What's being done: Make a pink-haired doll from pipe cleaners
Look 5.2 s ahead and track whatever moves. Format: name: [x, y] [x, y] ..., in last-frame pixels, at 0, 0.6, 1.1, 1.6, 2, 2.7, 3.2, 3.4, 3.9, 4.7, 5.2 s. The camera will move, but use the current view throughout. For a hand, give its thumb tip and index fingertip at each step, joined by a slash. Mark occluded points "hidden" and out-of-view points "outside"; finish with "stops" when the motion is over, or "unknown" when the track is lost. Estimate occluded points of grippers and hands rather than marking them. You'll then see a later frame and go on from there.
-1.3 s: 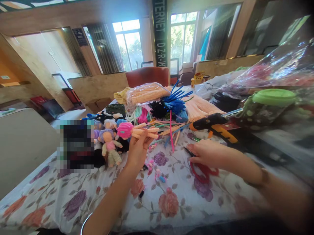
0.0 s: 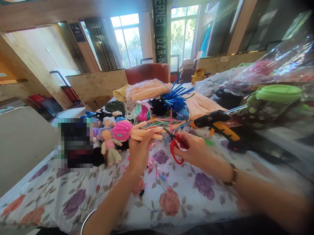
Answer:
pink-haired pipe cleaner doll: [132, 132] [132, 132] [130, 134] [131, 134] [129, 136] [126, 138] [127, 137] [127, 138] [128, 139] [130, 138] [127, 138]
red-handled scissors: [175, 144] [174, 144] [174, 144] [174, 144] [172, 145] [167, 148] [166, 148] [166, 148] [165, 147] [167, 142] [166, 145]
left hand: [155, 129]/[152, 128] [155, 129]/[150, 127] [154, 129]/[149, 126] [155, 128]/[151, 127] [151, 129]/[145, 125] [147, 132]/[138, 130] [146, 132]/[138, 131] [146, 132]/[138, 131] [146, 133]/[138, 133] [148, 131]/[141, 129] [147, 130]/[139, 128]
right hand: [173, 145]/[180, 145] [174, 145]/[179, 146] [173, 145]/[179, 145] [173, 145]/[178, 145] [171, 146]/[171, 148] [171, 152]/[169, 155] [171, 150]/[171, 150] [171, 150]/[171, 150] [165, 148]/[170, 152] [168, 142]/[168, 140] [166, 145]/[168, 146]

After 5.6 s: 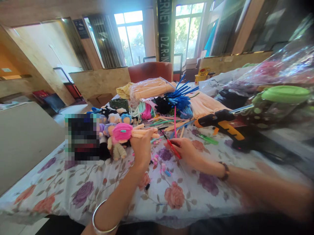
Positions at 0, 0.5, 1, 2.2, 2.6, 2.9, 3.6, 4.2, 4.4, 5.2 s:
pink-haired pipe cleaner doll: [132, 133] [132, 133] [132, 133] [149, 128] [151, 129] [147, 127] [126, 130] [140, 125] [143, 125] [137, 128]
red-handled scissors: [171, 145] [171, 144] [170, 144] [193, 151] stops
left hand: [156, 127]/[143, 123] [155, 128]/[143, 123] [153, 129]/[143, 124] [162, 140]/[163, 132] [165, 142]/[166, 141] [160, 139]/[164, 138] [142, 135]/[139, 132] [154, 137]/[153, 138] [157, 139]/[156, 140] [150, 138]/[146, 134]
right hand: [168, 144]/[175, 152] [172, 155]/[173, 156] [175, 149]/[174, 152] [172, 133]/[167, 129] [147, 126]/[146, 124] [152, 126]/[149, 123] [155, 129]/[149, 128] [142, 127]/[137, 121] [143, 125]/[142, 121] [158, 134]/[151, 135]

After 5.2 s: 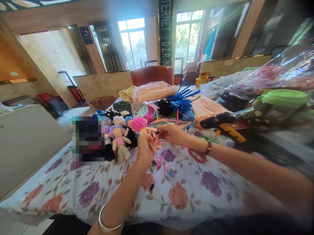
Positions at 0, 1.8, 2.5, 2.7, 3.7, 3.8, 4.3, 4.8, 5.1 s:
pink-haired pipe cleaner doll: [142, 130] [159, 122] [173, 128] [172, 128] [168, 125] [167, 125] [168, 127] [171, 123] [173, 121]
left hand: [154, 139]/[151, 136] [161, 130]/[164, 126] [163, 123]/[175, 134] [168, 128]/[181, 139] [162, 125]/[166, 131] [155, 125]/[161, 131] [168, 129]/[170, 129] [163, 126]/[168, 131] [147, 124]/[150, 135]
right hand: [161, 136]/[155, 137] [162, 134]/[156, 129] [175, 125]/[171, 130] [174, 128]/[173, 134] [170, 125]/[169, 112] [169, 124]/[169, 110] [170, 124]/[170, 111] [173, 116]/[172, 111] [175, 113]/[175, 108]

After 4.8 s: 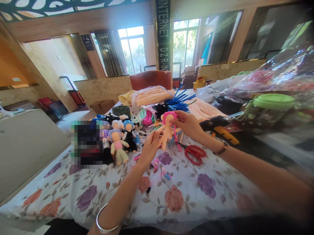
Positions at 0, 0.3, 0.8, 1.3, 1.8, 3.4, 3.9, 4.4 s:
pink-haired pipe cleaner doll: [168, 127] [169, 125] [168, 126] [173, 123] [158, 130] [131, 130] stops
left hand: [159, 130]/[164, 134] [144, 128]/[148, 138] [160, 137]/[161, 138] [163, 140]/[159, 128] [165, 133]/[166, 139] [137, 128]/[141, 131] stops
right hand: [169, 120]/[169, 116] [171, 118]/[171, 112] [170, 118]/[170, 113] [175, 117]/[175, 108] [162, 130]/[160, 124] [169, 127]/[165, 125] [166, 134]/[163, 131] [170, 120]/[162, 119]

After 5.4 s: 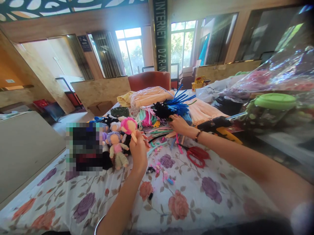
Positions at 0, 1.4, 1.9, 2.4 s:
pink-haired pipe cleaner doll: [132, 131] [132, 132] [139, 130] [147, 128]
short pale pipe cleaner piece: hidden [167, 120] [174, 116] hidden
left hand: [139, 129]/[143, 134] [140, 129]/[144, 134] [146, 129]/[150, 133] [151, 127]/[156, 132]
right hand: [171, 125]/[170, 127] [171, 122]/[168, 123] [184, 110]/[183, 111] unknown

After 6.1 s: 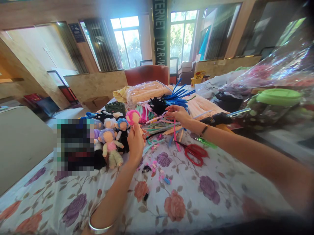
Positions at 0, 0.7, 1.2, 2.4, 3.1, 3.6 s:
pink-haired pipe cleaner doll: hidden [134, 124] [144, 125] [129, 123] [116, 123] [128, 123]
lilac pipe cleaner: [162, 117] [158, 112] [159, 125] [150, 123] [146, 125] [149, 123]
right hand: [167, 113]/[166, 110] [166, 109]/[165, 104] [167, 118]/[166, 114] [159, 124]/[154, 123] [154, 123]/[152, 125] [175, 109]/[171, 106]

